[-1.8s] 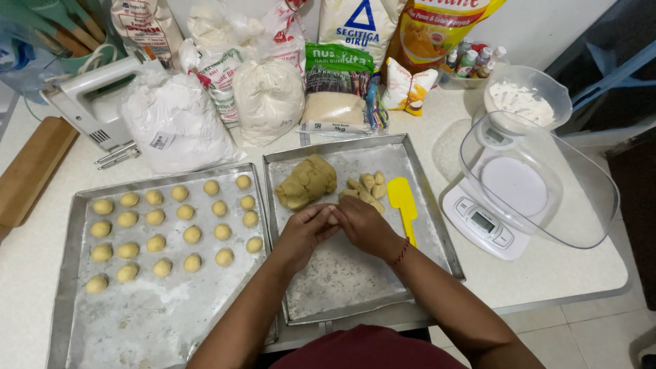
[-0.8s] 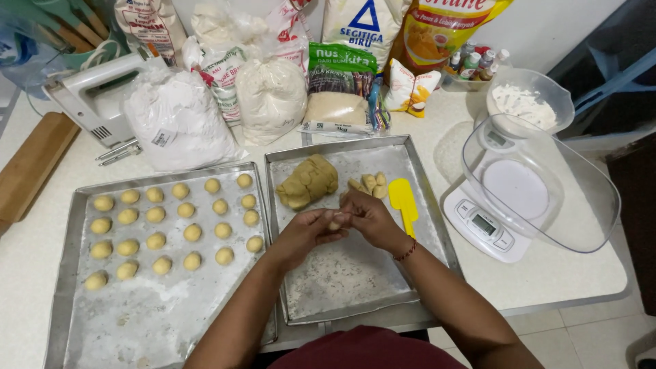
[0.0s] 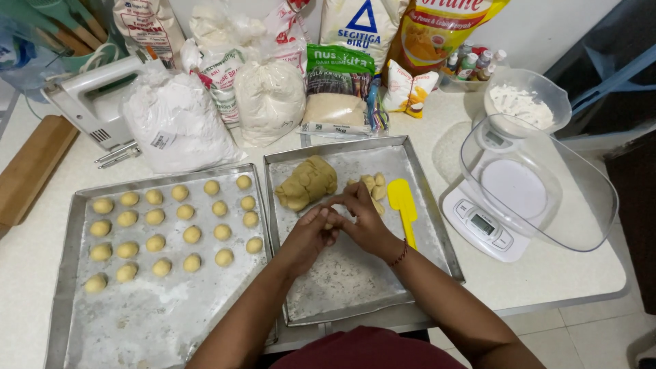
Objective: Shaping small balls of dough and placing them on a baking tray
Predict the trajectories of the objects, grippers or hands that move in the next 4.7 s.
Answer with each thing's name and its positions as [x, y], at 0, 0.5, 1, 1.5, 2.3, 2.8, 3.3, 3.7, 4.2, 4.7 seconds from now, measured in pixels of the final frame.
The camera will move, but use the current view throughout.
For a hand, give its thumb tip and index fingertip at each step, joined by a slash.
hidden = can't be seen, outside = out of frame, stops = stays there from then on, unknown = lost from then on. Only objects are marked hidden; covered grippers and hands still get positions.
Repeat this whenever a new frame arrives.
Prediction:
small dough ball: [330, 218] [331, 222] [320, 218] [320, 230] hidden hidden hidden hidden hidden hidden
left hand: [326, 208]/[337, 215] [336, 219]/[341, 219] [315, 201]/[326, 210] [283, 181]/[333, 176] [331, 214]/[328, 176] [296, 201]/[318, 171] [285, 184]/[336, 182] [273, 180]/[325, 165] [294, 176]/[358, 173] [305, 183]/[359, 182]
right hand: [328, 214]/[326, 205] [331, 211]/[330, 212] [351, 188]/[343, 184] [320, 236]/[317, 217] [330, 217]/[325, 180] [303, 240]/[294, 202] [311, 230]/[308, 189] [309, 240]/[306, 193] [322, 212]/[321, 167] [325, 215]/[319, 168]

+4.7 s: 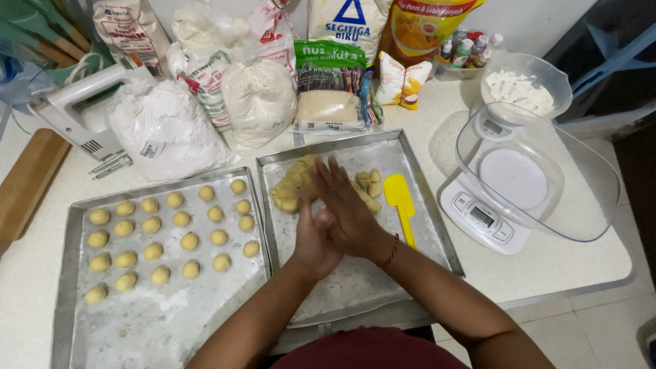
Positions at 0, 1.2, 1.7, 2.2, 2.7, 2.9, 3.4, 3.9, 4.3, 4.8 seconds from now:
small dough ball: hidden [320, 224] [340, 211] [337, 216] [326, 215] stops
left hand: [297, 187]/[352, 182] [300, 188]/[340, 194] [305, 187]/[320, 181] [345, 225]/[339, 201] [329, 223]/[325, 199] [319, 213]/[327, 200] [322, 212]/[323, 199] [325, 217]/[325, 203] stops
right hand: [317, 219]/[310, 171] [331, 224]/[323, 214] [348, 209]/[337, 198] [347, 207]/[342, 195] [329, 214]/[332, 211] [339, 210]/[336, 206] [333, 212]/[336, 209] stops

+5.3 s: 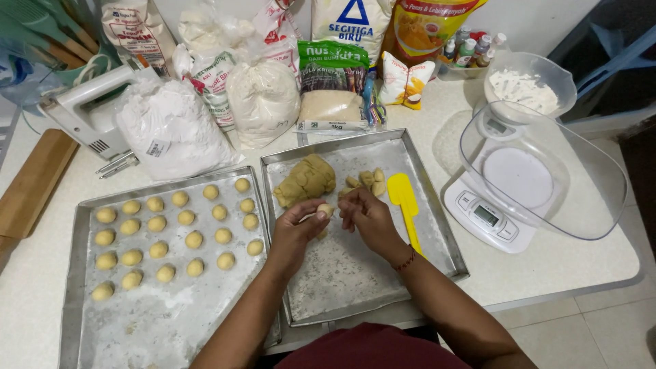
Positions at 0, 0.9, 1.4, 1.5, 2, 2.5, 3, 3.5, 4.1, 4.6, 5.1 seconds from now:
small dough ball: [324, 211] [327, 214] [325, 214] [323, 215] [313, 209] [315, 211] [317, 213] [318, 220] [328, 215] [324, 220] [255, 275]
left hand: [325, 214]/[323, 200] [333, 218]/[330, 202] [328, 216]/[326, 203] [327, 214]/[326, 204] [313, 207]/[316, 196] [314, 210]/[317, 197] [323, 214]/[322, 202] [334, 224]/[324, 208] [335, 218]/[322, 202] [339, 226]/[330, 210] [259, 280]/[252, 264]
right hand: [342, 203]/[342, 205] [334, 210]/[335, 211] [334, 211]/[333, 210] [334, 213]/[332, 211] [323, 225]/[314, 200] [324, 229]/[316, 198] [339, 209]/[338, 182] [321, 237]/[317, 208] [325, 226]/[324, 203] [326, 224]/[319, 200] [349, 217]/[347, 214]

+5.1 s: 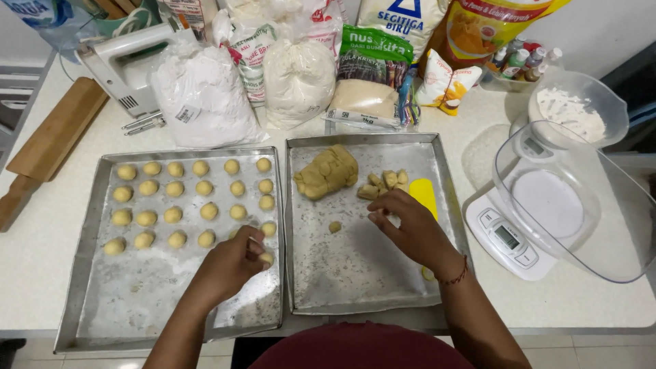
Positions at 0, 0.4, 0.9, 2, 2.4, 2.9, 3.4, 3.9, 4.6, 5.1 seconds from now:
irregular dough chunk: hidden hidden [375, 179] [539, 186] [539, 186] [539, 186] [539, 186] [545, 173] [357, 212] [365, 217]
tiny dough scrap: [334, 227] [334, 227] [334, 227] hidden hidden hidden [346, 215] stops
left hand: [268, 264]/[264, 246] [269, 262]/[274, 255] [305, 237]/[306, 210] [343, 224]/[338, 220] [341, 218]/[340, 211] [345, 210]/[346, 190] [350, 219]/[350, 205] [352, 218]/[350, 204] [356, 211]/[354, 204] [355, 211]/[355, 207]
right hand: [371, 217]/[368, 213] [370, 220]/[369, 212] [383, 189]/[379, 183] [393, 188]/[391, 179] [344, 216]/[346, 215] [346, 220]/[348, 211] [551, 156]/[550, 148] [540, 176]/[555, 179] [350, 216]/[348, 201] [355, 216]/[354, 208]

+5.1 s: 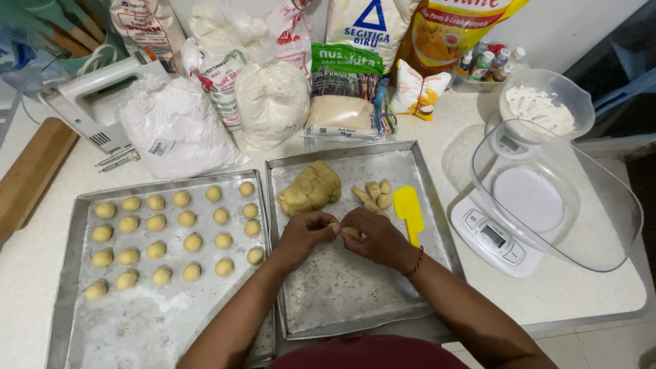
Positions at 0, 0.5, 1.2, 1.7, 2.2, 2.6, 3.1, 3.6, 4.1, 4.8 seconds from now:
irregular dough chunk: [351, 233] [405, 195] [474, 196] [527, 197] [527, 197] [527, 197] [527, 197] [527, 197] [527, 197] [520, 195]
tiny dough scrap: [333, 228] [331, 227] [333, 230] [322, 212] [327, 222] [330, 230] stops
left hand: [340, 228]/[340, 223] [340, 230]/[338, 223] [330, 233]/[329, 227] [329, 213]/[323, 203] [332, 216]/[337, 210] [337, 230]/[334, 247] [335, 227]/[332, 243] [335, 231]/[332, 230] [334, 233]/[332, 225] [335, 232]/[332, 219]
right hand: [340, 232]/[339, 225] [393, 193]/[394, 184] [473, 163]/[472, 150] [329, 218]/[327, 205] [331, 232]/[333, 233] [332, 239]/[339, 238] [331, 237]/[338, 233] [337, 237]/[330, 223] [347, 232]/[339, 202] [523, 197]/[514, 192]

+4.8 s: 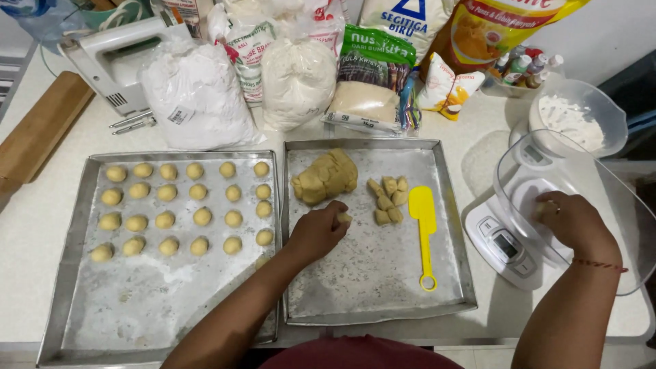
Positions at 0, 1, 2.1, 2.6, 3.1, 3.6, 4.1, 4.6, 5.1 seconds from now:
irregular dough chunk: [542, 209] [342, 211] [345, 206] [342, 210] [347, 216] [343, 211] [342, 219] [347, 210] [345, 221]
left hand: [348, 224]/[346, 210] [332, 200]/[350, 212] [337, 201]/[350, 205] [341, 205]/[351, 211] [338, 195]/[357, 209] [337, 201]/[350, 217] [351, 215]/[337, 200] [339, 200]/[349, 207] [345, 210]/[345, 204]
right hand: [544, 211]/[534, 204] [344, 222]/[348, 201] [342, 219]/[352, 183] [343, 217]/[347, 214] [351, 214]/[354, 213] [348, 217]/[345, 210] [339, 233]/[341, 212] [355, 216]/[352, 198] [340, 219]/[348, 193]

